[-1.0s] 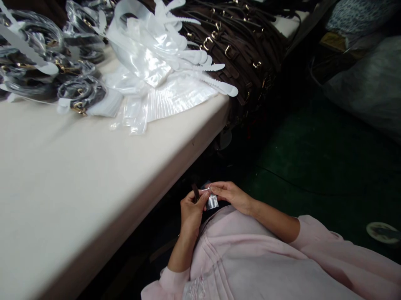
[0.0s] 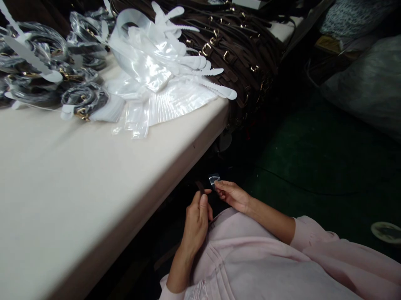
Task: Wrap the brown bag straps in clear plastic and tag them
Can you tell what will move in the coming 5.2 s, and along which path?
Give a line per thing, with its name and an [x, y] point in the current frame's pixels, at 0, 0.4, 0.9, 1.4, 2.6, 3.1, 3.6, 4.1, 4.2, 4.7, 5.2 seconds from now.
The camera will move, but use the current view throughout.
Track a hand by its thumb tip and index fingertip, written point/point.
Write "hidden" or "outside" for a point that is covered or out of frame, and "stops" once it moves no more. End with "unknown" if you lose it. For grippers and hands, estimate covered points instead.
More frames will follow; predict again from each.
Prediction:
brown leather strap with gold hardware: [201, 188] [237, 206] [224, 196] [221, 185] [215, 187] [215, 187] [211, 186] [209, 186] [207, 186] [204, 189] [203, 197]
long clear plastic sleeve: [214, 180] [222, 170] [230, 159] [219, 163] [222, 161] [222, 162] [218, 163] [212, 167] [211, 167] [206, 178] [210, 173]
left hand: [207, 196]/[212, 191] [230, 212]/[239, 213] [217, 210]/[225, 201] [223, 191]/[224, 184] [213, 197]/[213, 189] [212, 198]/[212, 189] [210, 196]/[209, 187] [210, 193]/[208, 188] [208, 192]/[207, 188] [207, 194]/[201, 185] [200, 211]/[204, 211]
right hand: [215, 183]/[218, 188] [223, 171]/[224, 175] [230, 157]/[231, 159] [219, 162]/[220, 168] [223, 160]/[222, 166] [223, 161]/[222, 167] [219, 163]/[217, 167] [212, 170]/[210, 172] [211, 173]/[209, 174] [207, 183]/[206, 185] [211, 176]/[210, 180]

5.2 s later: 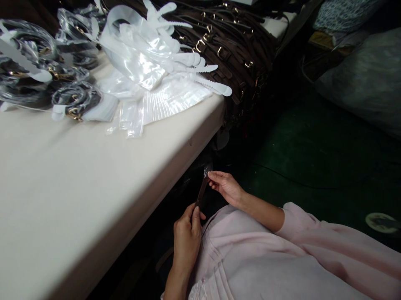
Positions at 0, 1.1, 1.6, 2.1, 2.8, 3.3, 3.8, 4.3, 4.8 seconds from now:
long clear plastic sleeve: [207, 171] [200, 182] [199, 187] [198, 188] [199, 185] [197, 187] [201, 187] [198, 186] [196, 187]
left hand: [198, 209]/[202, 209] [201, 192]/[202, 190] [202, 196]/[203, 194] [201, 196]/[202, 194] [199, 195]/[199, 190] [200, 197]/[199, 194] [201, 200]/[202, 197] [202, 200]/[202, 196] [198, 199]/[195, 194]
right hand: [208, 174]/[207, 177] [204, 193]/[204, 186] [206, 189]/[200, 187] [205, 192]/[199, 191] [204, 194]/[201, 194] [203, 194]/[202, 196] [205, 197]/[205, 197] [204, 191]/[202, 192] [204, 201]/[203, 203]

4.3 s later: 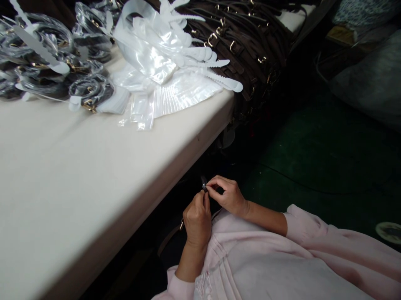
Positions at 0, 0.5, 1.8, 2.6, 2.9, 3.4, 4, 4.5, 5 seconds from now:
brown leather strap with gold hardware: [204, 187] [202, 189] [200, 189] [203, 191] [198, 201] [202, 195] [204, 190] stops
left hand: [207, 195]/[207, 192] [203, 194]/[200, 189] [202, 191]/[196, 183] [203, 198]/[198, 186] [192, 216]/[194, 210] [202, 199]/[207, 196] [205, 196]/[203, 190] [203, 197]/[200, 194] [204, 197]/[201, 193]
right hand: [209, 187]/[208, 188] [209, 196]/[208, 198] [208, 194]/[208, 196] [210, 193]/[210, 194] [213, 187]/[213, 188] [209, 198]/[209, 201] [209, 192]/[208, 190] [208, 192]/[206, 195] [210, 191]/[209, 194]

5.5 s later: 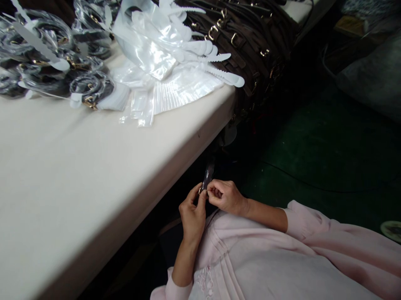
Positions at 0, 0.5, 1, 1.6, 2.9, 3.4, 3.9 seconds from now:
brown leather strap with gold hardware: [203, 187] [198, 186] [202, 186] [205, 187] [208, 195] [209, 189] [206, 188]
long clear plastic sleeve: [208, 173] [200, 173] [201, 176] [206, 174] [213, 183] [215, 177] [213, 177]
left hand: [205, 191]/[202, 183] [201, 190]/[199, 188] [204, 190]/[203, 188] [207, 191]/[205, 190] [206, 199]/[207, 202] [209, 192]/[210, 198] [204, 195]/[205, 201]
right hand: [210, 192]/[210, 195] [207, 190]/[205, 187] [209, 185]/[206, 186] [213, 184]/[213, 187] [217, 188]/[216, 189] [214, 194]/[215, 196] [218, 178]/[218, 179]

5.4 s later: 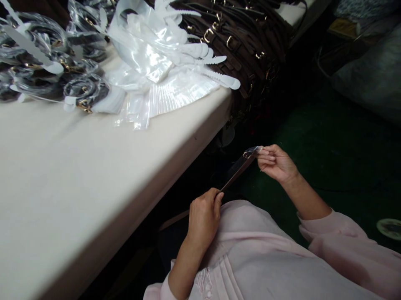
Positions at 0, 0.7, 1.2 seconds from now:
brown leather strap with gold hardware: [233, 178] [225, 180] [217, 180]
long clear plastic sleeve: [253, 151] [226, 172] [220, 171]
left hand: [220, 194]/[223, 201] [220, 185]/[221, 191] [218, 184]/[218, 192]
right hand: [263, 151]/[269, 151] [237, 171]/[240, 173] [226, 176]/[227, 175]

